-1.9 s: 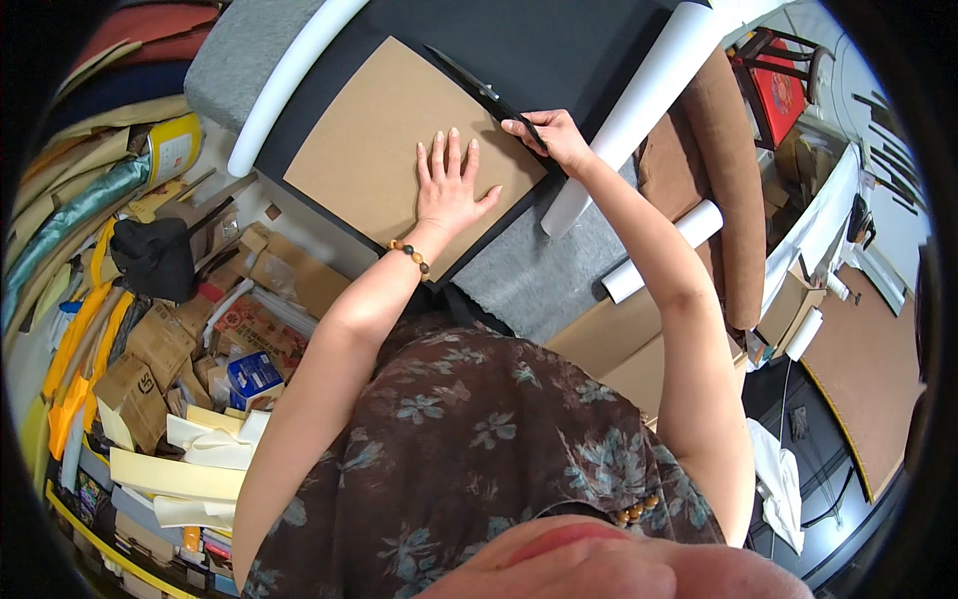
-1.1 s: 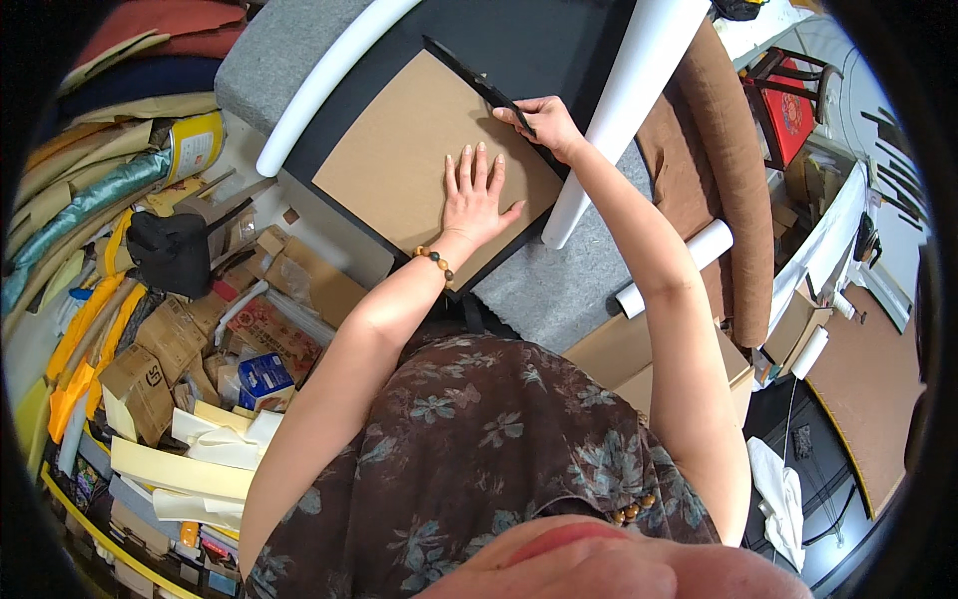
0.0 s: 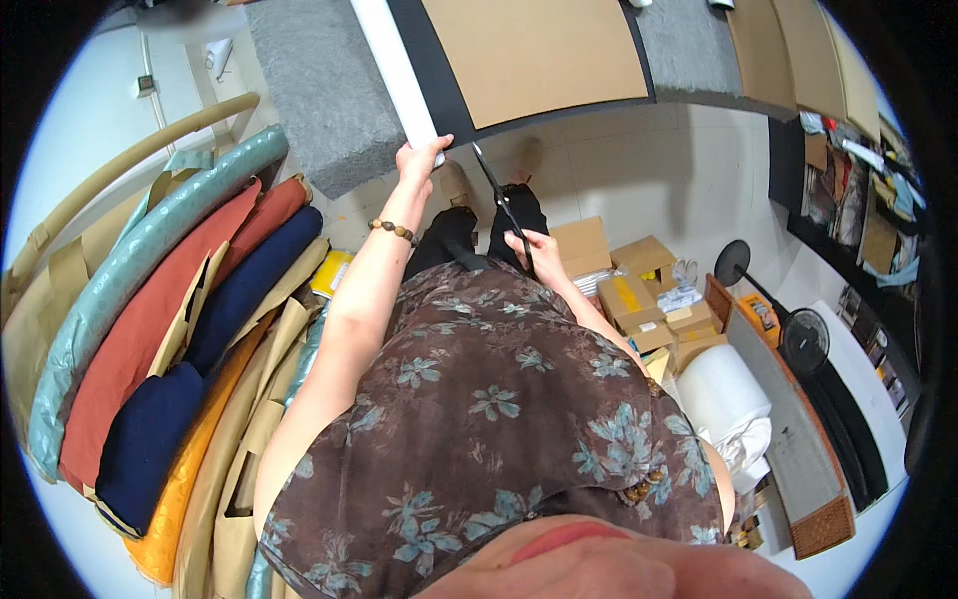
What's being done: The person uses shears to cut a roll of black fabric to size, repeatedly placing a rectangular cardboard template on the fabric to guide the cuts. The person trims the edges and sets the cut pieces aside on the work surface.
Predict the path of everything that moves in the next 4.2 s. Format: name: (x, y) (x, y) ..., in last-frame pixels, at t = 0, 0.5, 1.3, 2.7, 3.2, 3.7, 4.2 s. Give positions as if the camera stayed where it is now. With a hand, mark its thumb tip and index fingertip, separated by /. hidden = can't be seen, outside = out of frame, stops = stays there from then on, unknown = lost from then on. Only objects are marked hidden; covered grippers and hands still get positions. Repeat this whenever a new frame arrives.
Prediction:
black-handled shears: (500, 196) (490, 187) (493, 167) (458, 32) (460, 25) outside outside
roll of white-backed black fabric: (412, 60) (412, 53) (406, 48) outside outside outside outside
right hand: (509, 237)/(506, 240) (485, 216)/(481, 218) (485, 198)/(484, 204) (441, 72)/(455, 93) (440, 67)/(451, 85) (523, 42)/(530, 34) outside

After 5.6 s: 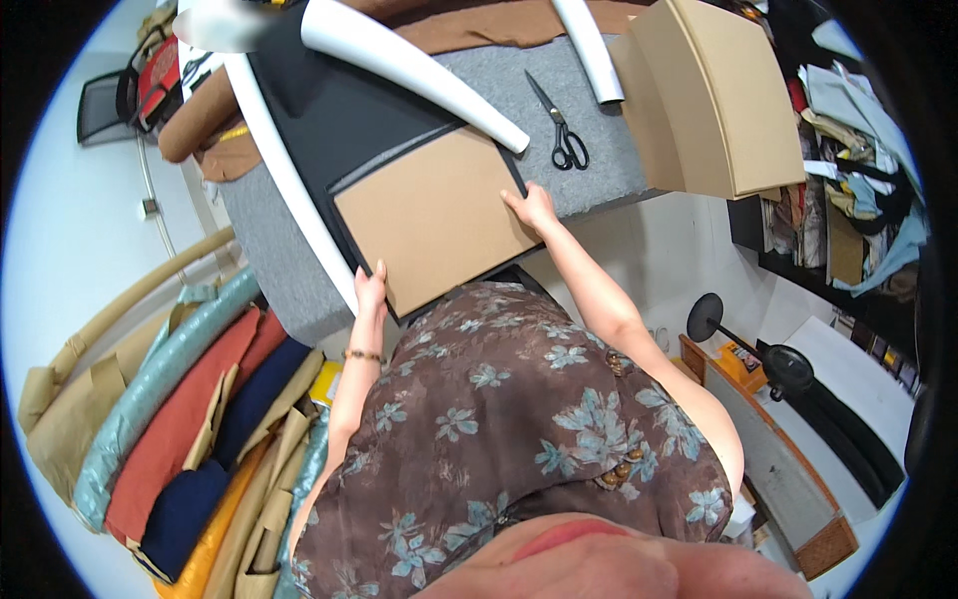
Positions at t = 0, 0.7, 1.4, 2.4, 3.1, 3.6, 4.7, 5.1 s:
rectangular cardboard template: (437, 214) (493, 242) (238, 246) (471, 111) (453, 142) (407, 155) (447, 160) (445, 176)
flat rectangular black fabric piece: (427, 141) (419, 367) (189, 191) (503, 93) (377, 102) (369, 102) (426, 82) (423, 84)
small curled white-backed fabric piece: (590, 48) (590, 48) (458, 105) (441, 218) (482, 219) (516, 165) (442, 69) (438, 76)
left hand: (382, 261)/(378, 254) (311, 348)/(299, 342) (210, 374)/(204, 373) (344, 169)/(336, 158) (382, 183)/(381, 177) (346, 194)/(342, 191) (409, 163)/(423, 165) (432, 164)/(434, 161)
right hand: (504, 195)/(520, 188) (531, 148)/(532, 136) (500, 143)/(505, 113) (479, 157)/(481, 145) (520, 162)/(523, 154) (539, 152)/(548, 149) (505, 130)/(530, 120) (502, 138)/(505, 130)

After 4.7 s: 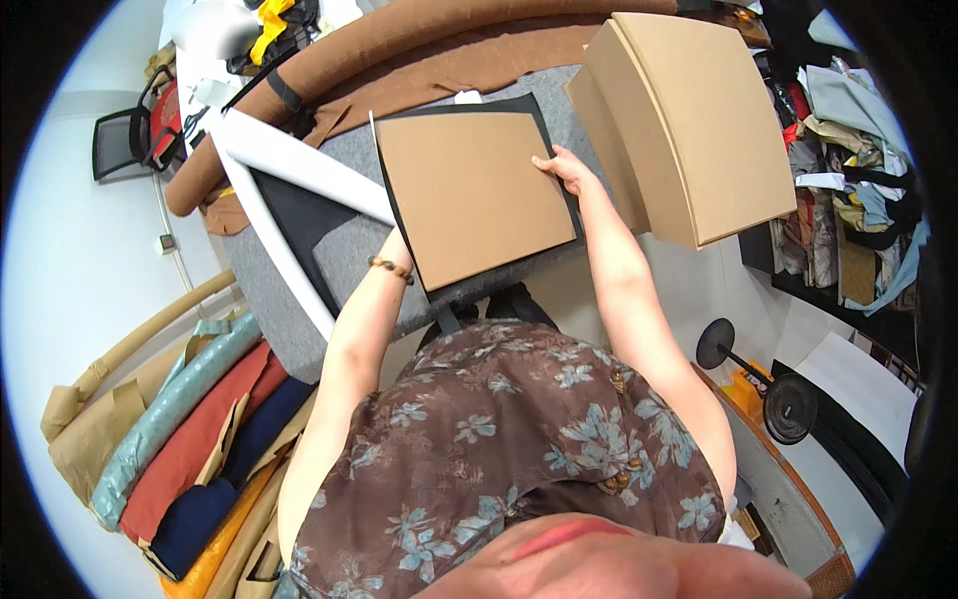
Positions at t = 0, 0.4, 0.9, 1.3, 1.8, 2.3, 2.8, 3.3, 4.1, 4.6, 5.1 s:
rectangular cardboard template: (473, 192) (472, 208) (467, 196) (474, 195) (478, 194) (496, 191) (465, 216) (458, 222) (456, 221) (450, 224) (462, 112)
roll of white-backed black fabric: (292, 202) (292, 202) (277, 224) (284, 241) (274, 248) stops
flat rectangular black fabric piece: (464, 108) (465, 114) (447, 120) (446, 127) (445, 126) (457, 124) (428, 150) (419, 163) (408, 166) (410, 166) (361, 113)
small curled white-backed fabric piece: (469, 99) (463, 107) (483, 271) (483, 271) (388, 238) (402, 248) (414, 294) hidden hidden hidden hidden
left hand: (436, 195)/(449, 197) (458, 196)/(459, 194) (389, 239)/(383, 210) (389, 254)/(380, 235) (397, 260)/(393, 263) (414, 295)/(400, 259) (413, 272)/(389, 253) (400, 257)/(398, 250) (390, 261)/(391, 254) (388, 259)/(387, 253) (385, 136)/(385, 134)
right hand: (530, 160)/(551, 150) (528, 168)/(529, 160) (520, 159)/(535, 145) (525, 155)/(536, 143) (526, 150)/(531, 137) (543, 143)/(540, 133) (517, 172)/(527, 143) (515, 171)/(519, 160) (506, 158)/(479, 178) (508, 185)/(517, 165) (521, 87)/(548, 62)

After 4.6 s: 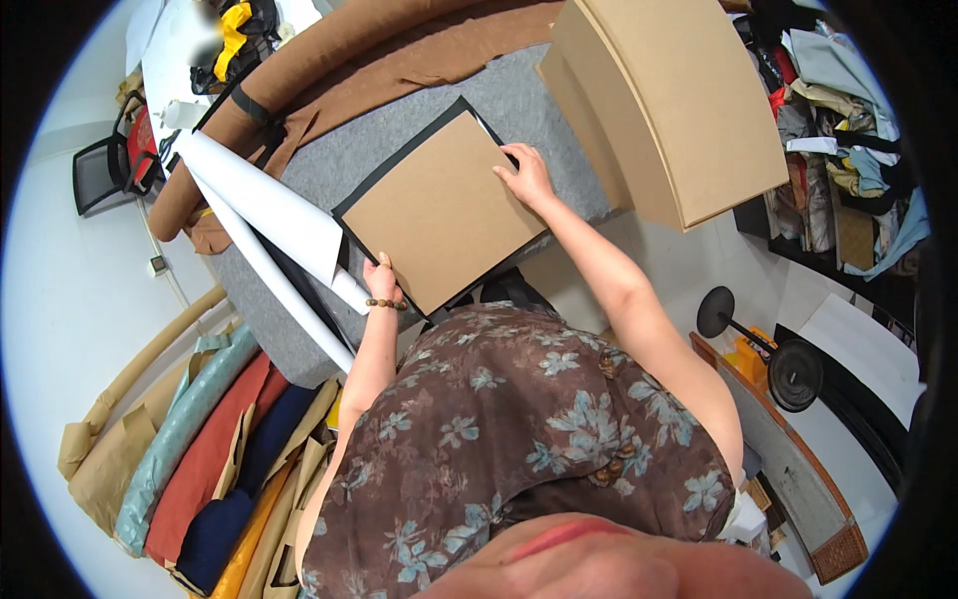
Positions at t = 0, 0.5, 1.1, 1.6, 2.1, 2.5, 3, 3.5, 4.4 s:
rectangular cardboard template: (442, 210) (445, 101) (547, 58) stops
roll of white-backed black fabric: (269, 240) (269, 240) (269, 240) (269, 240) (269, 240) (269, 240) (311, 197) (297, 205) (167, 281)
flat rectangular black fabric piece: (397, 156) (345, 108) (352, 128) (352, 128) (352, 128) (352, 128) (352, 128) hidden hidden
thick cardboard lid panel: (689, 93) (689, 93) (671, 99) (687, 91) (643, 117) (554, 209) (591, 221) (521, 206) (498, 105)
left hand: (383, 249)/(382, 243) (371, 129)/(371, 127) (518, 34)/(507, 20) outside (484, 79)/(474, 52) (356, 269)/(354, 266) (415, 191)/(406, 179) (348, 274)/(322, 277) (277, 442)/(244, 450)
right hand: (496, 167)/(503, 147) (501, 69)/(526, 43) (790, 179)/(795, 185) (766, 151)/(769, 151) (763, 221)/(752, 187) (636, 220)/(637, 206) (663, 244)/(666, 230) (609, 221)/(606, 207) (478, 165)/(497, 154)

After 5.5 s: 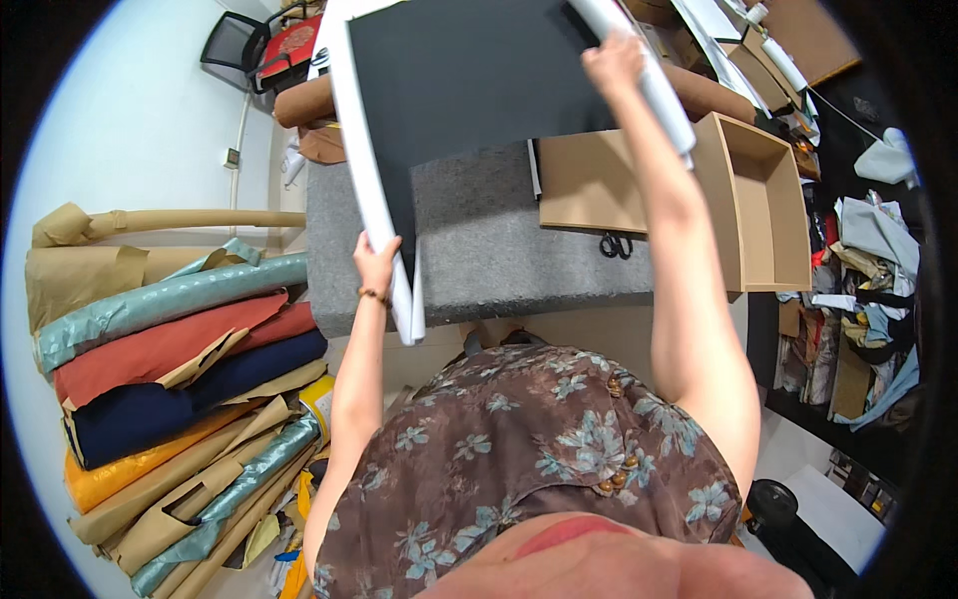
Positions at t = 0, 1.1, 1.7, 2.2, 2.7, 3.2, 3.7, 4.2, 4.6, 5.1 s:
roll of white-backed black fabric: (479, 75) (411, 195) (436, 217) (433, 205) (418, 175) (435, 163) (446, 127) (460, 124) (483, 136) (501, 117)
thick cardboard lid panel: (596, 180) (596, 180) (596, 180) (596, 180) (596, 180) (596, 180) (596, 180) (597, 164) (678, 205) (379, 151)
left hand: (397, 242)/(382, 233) (448, 236)/(425, 245) (382, 218)/(358, 203) (383, 243)/(363, 230) (352, 262)/(328, 249) (439, 286)/(433, 262) (556, 168)/(548, 137) (537, 114)/(544, 113) (568, 155)/(564, 126) (559, 227)/(567, 195)
right hand: (597, 53)/(612, 34) (480, 218)/(476, 217) (574, 236)/(571, 235) (487, 198)/(468, 176) (517, 179)/(514, 164) (579, 142)/(590, 128) (604, 196)/(625, 189) (661, 213)/(662, 223) (795, 319)/(790, 317) (484, 136)/(474, 137)

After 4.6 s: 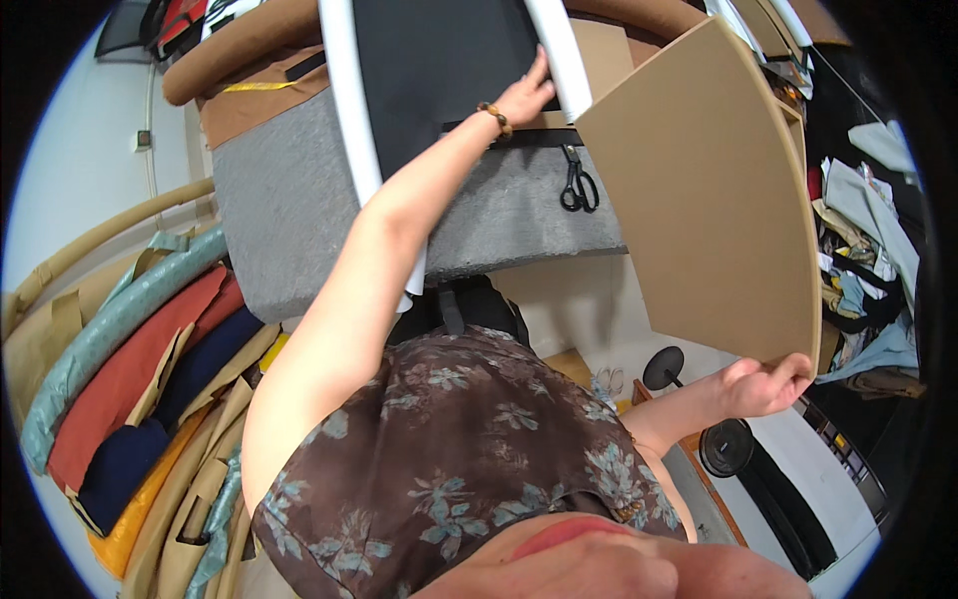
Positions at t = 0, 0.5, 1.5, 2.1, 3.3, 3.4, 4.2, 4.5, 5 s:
roll of white-backed black fabric: (442, 67) (465, 43) (325, 137) (292, 205) (292, 205) (292, 205) (292, 205) (292, 205) (307, 169)
thick cardboard lid panel: (711, 202) (305, 99) (377, 224) (379, 220) stops
left hand: (551, 90)/(546, 55) (537, 176)/(549, 139) (285, 274)/(271, 266) (364, 294)/(357, 243) (359, 287)/(347, 249) (360, 285)/(345, 248) (325, 275)/(316, 254) (333, 275)/(322, 252) (365, 243)/(342, 197)
right hand: (805, 352)/(800, 346) (443, 66)/(430, 68) (435, 128)/(436, 137) (439, 163)/(464, 190) (486, 263)/(486, 261) (484, 262)/(485, 260) (471, 251)/(478, 243) (469, 228)/(472, 216) (470, 119)/(486, 84)

